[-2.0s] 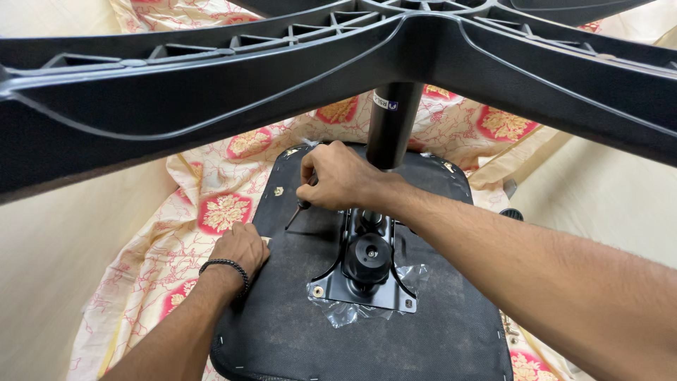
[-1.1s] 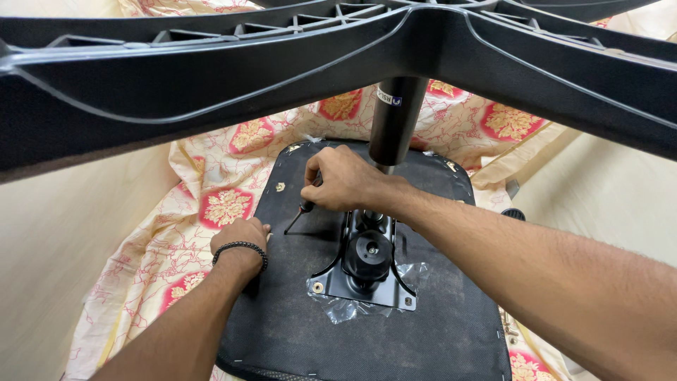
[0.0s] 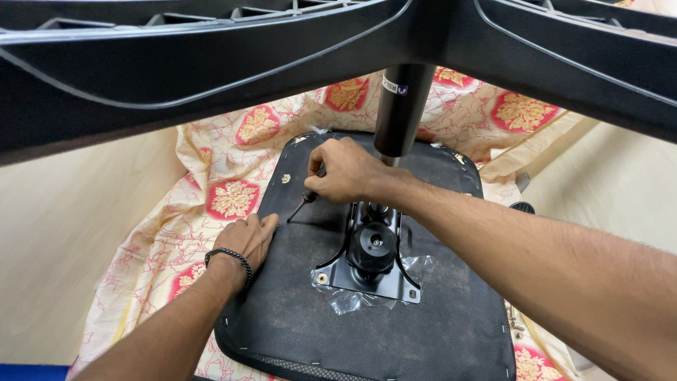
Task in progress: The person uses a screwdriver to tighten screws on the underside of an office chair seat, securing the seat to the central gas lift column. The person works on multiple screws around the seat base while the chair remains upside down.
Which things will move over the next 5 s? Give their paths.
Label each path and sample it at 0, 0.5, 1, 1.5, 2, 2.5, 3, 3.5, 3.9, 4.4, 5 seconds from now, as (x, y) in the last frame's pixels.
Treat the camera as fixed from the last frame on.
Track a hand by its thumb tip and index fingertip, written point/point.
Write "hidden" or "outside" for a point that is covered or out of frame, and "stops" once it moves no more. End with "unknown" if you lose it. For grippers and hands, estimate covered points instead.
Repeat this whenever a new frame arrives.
right hand: (315, 184)/(318, 180) (314, 186)/(317, 182) (301, 189)/(314, 182) (312, 192)/(323, 184) (312, 187)/(321, 185) stops

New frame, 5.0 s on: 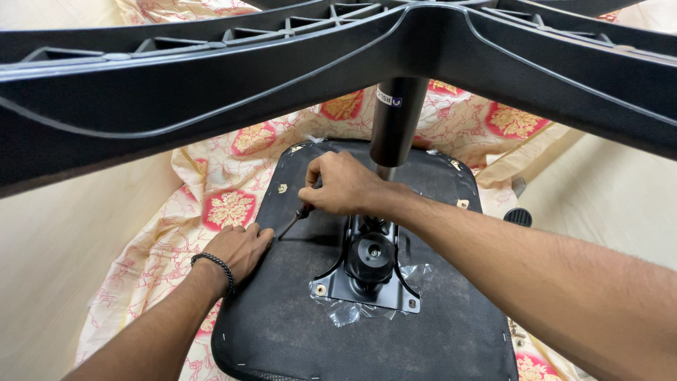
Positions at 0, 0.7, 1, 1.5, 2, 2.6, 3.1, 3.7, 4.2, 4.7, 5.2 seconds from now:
left hand: (261, 245)/(262, 235) (262, 238)/(256, 241) (264, 238)/(256, 243) (261, 246)/(257, 239) (262, 239)/(256, 240) (263, 238)/(260, 244) (264, 230)/(255, 234) (263, 249)/(258, 242) (267, 243)/(252, 246) stops

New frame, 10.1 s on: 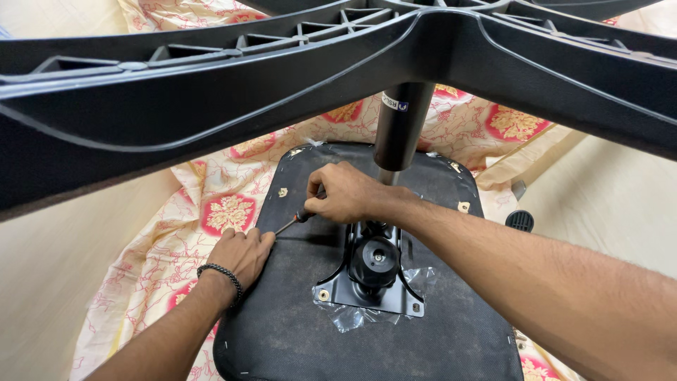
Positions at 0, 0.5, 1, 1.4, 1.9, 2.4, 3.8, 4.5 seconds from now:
left hand: (262, 248)/(260, 242) (271, 246)/(258, 245) (272, 240)/(256, 251) (272, 238)/(252, 251) (265, 251)/(259, 245) (265, 252)/(264, 244) (270, 247)/(257, 254) (266, 252)/(258, 245)

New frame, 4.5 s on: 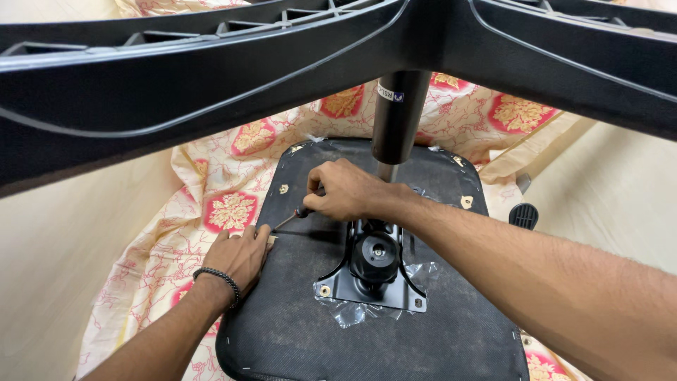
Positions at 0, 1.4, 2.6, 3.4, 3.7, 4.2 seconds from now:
black and red screwdriver: (301, 212) (306, 228) stops
left hand: (268, 247)/(260, 240) (282, 249)/(264, 242) (277, 244)/(262, 242) (270, 252)/(272, 241) (273, 247)/(260, 243) (277, 238)/(254, 249)
right hand: (311, 204)/(317, 200) (317, 224)/(324, 215) stops

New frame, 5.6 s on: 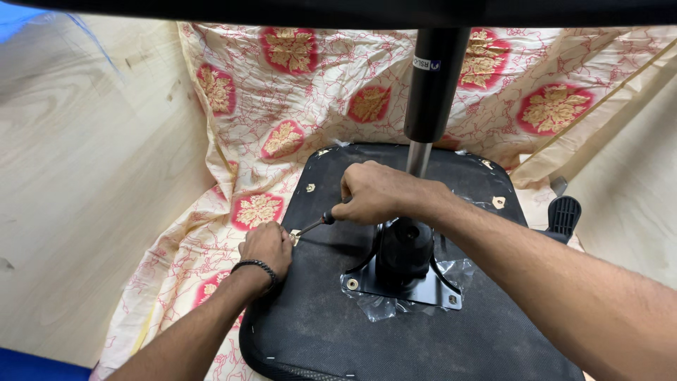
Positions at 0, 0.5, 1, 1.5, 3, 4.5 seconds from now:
black and red screwdriver: (327, 218) (324, 212) (319, 199) (310, 207) (328, 180) (353, 211)
left hand: (287, 235)/(281, 239) (283, 239)/(291, 244) (292, 239)/(292, 244) (293, 240)/(292, 244) (299, 239)/(294, 234) (286, 244)/(282, 236)
right hand: (339, 214)/(361, 212) (341, 210)/(351, 208) (324, 203)/(344, 199) (311, 197)/(334, 191) (354, 174)/(328, 173) (378, 211)/(362, 200)

